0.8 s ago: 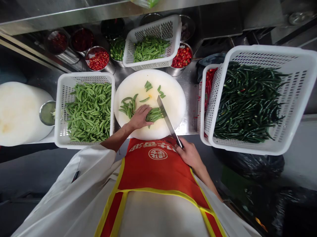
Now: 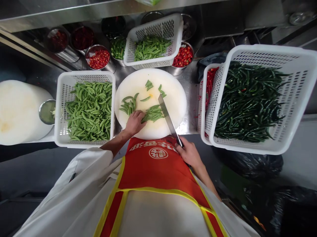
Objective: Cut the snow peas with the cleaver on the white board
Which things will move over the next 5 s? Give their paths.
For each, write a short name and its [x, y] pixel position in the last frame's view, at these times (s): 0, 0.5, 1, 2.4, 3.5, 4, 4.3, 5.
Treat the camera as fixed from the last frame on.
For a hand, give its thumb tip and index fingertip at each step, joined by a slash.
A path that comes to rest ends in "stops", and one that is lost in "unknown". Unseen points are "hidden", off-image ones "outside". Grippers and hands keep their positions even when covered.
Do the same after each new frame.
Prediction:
left hand: [145, 122]/[146, 115] [146, 125]/[146, 120] [145, 118]/[145, 121] [163, 113]/[162, 108] [149, 118]/[149, 112] [149, 116]/[148, 110] [154, 110]/[154, 105] [153, 114]/[152, 112]
right hand: [176, 144]/[173, 139] [176, 143]/[173, 136] [176, 144]/[173, 138] [175, 147]/[174, 144] [182, 144]/[178, 137] [182, 144]/[178, 138] [181, 144]/[176, 137] [179, 147]/[176, 145]

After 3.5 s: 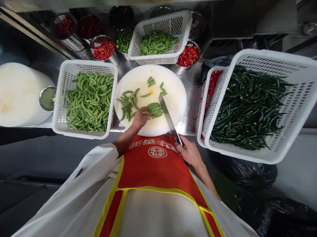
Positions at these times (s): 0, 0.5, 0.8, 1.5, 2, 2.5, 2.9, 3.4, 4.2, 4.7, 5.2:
steel cleaver with black handle: [169, 118] [169, 119] [168, 119] [165, 117] [160, 119] [161, 116] [174, 124] [174, 130] [176, 113] [163, 119] [163, 121]
bunch of green snow peas: [155, 110] [154, 110] [156, 110] [155, 110] [156, 111] [156, 113] [156, 110] [157, 108] [160, 86] [156, 83] [156, 83]
bunch of green snow peas: [128, 104] [128, 104] [128, 104] [128, 104] [128, 104] [128, 104] [128, 104] [128, 104] [128, 104] [129, 101] [136, 107]
left hand: [148, 115]/[148, 109] [147, 113]/[147, 106] [153, 107]/[154, 103] [152, 111]/[151, 109] [155, 116]/[154, 114] [154, 116]/[155, 114] [145, 97]/[147, 96] [161, 110]/[158, 100] [167, 79]/[167, 78] [141, 99]/[140, 92] [139, 110]/[142, 104]
right hand: [176, 143]/[173, 136] [177, 143]/[173, 137] [176, 143]/[172, 137] [173, 146]/[171, 144] [168, 145]/[168, 143] [164, 137]/[164, 138] [171, 147]/[174, 151] [172, 149]/[175, 151] [172, 135]/[175, 135] [166, 142]/[168, 143] [167, 143]/[169, 145]

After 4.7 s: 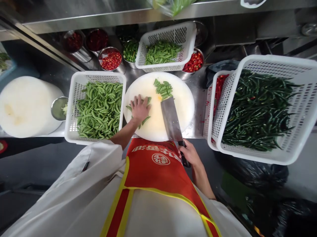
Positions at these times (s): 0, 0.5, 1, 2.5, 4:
steel cleaver with black handle: [172, 124] [173, 125] [172, 127] [183, 127] [183, 128]
bunch of green snow peas: [140, 109] [147, 114] [153, 114] [164, 114] [170, 115]
left hand: [150, 105]/[147, 98] [148, 116]/[150, 110] [154, 117]/[156, 114] [166, 119]/[164, 115] [171, 121]/[171, 117]
right hand: [178, 147]/[180, 147] [179, 148]/[181, 150] [179, 150]/[177, 149] [187, 151]/[184, 147] [185, 153]/[182, 146]

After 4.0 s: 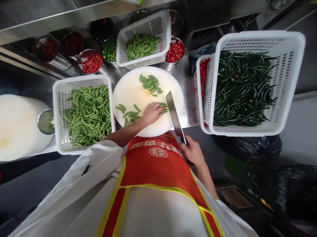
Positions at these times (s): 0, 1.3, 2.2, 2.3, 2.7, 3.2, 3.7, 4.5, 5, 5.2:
left hand: [163, 114]/[163, 111] [143, 129]/[143, 128] [145, 117]/[145, 115] [136, 119]/[136, 116] [144, 122]/[144, 121] [155, 118]/[155, 118] [160, 110]/[160, 109] [164, 122]/[165, 123] [148, 124]/[148, 119] [145, 126]/[148, 123]

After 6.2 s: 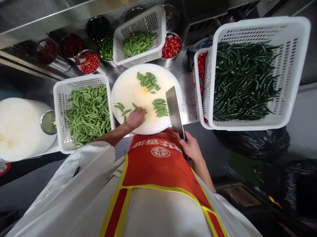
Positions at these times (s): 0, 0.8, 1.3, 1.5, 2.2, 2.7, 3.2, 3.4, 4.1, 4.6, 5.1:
left hand: [141, 116]/[144, 113] [152, 108]/[153, 105] [129, 122]/[129, 121] [128, 117]/[130, 115] [136, 113]/[138, 109] [142, 112]/[144, 108] [159, 108]/[160, 105] [161, 108]/[161, 104] [118, 109]/[125, 105] [133, 109]/[135, 106] [133, 101]/[135, 98]

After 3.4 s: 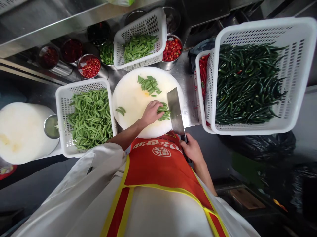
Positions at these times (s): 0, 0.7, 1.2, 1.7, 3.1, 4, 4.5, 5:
steel cleaver with black handle: [176, 116] [176, 116] [176, 116] [176, 115] [172, 120] [154, 112] [146, 115] [146, 114]
bunch of green snow peas: [163, 111] [161, 110] [161, 110] [161, 110] [162, 112] [142, 109] [141, 112] [142, 114]
left hand: [162, 112]/[163, 108] [120, 113]/[126, 108] [134, 113]/[136, 110] [135, 105]/[137, 102] [166, 119]/[163, 106] [145, 115]/[138, 100] [140, 113]/[138, 110] [140, 113]/[140, 111]
right hand: [180, 140]/[179, 140] [180, 140]/[181, 140] [180, 140]/[180, 140] [180, 139]/[179, 139] [179, 145]/[175, 136] [165, 134]/[162, 125] [159, 138]/[156, 131] [155, 134]/[156, 134]

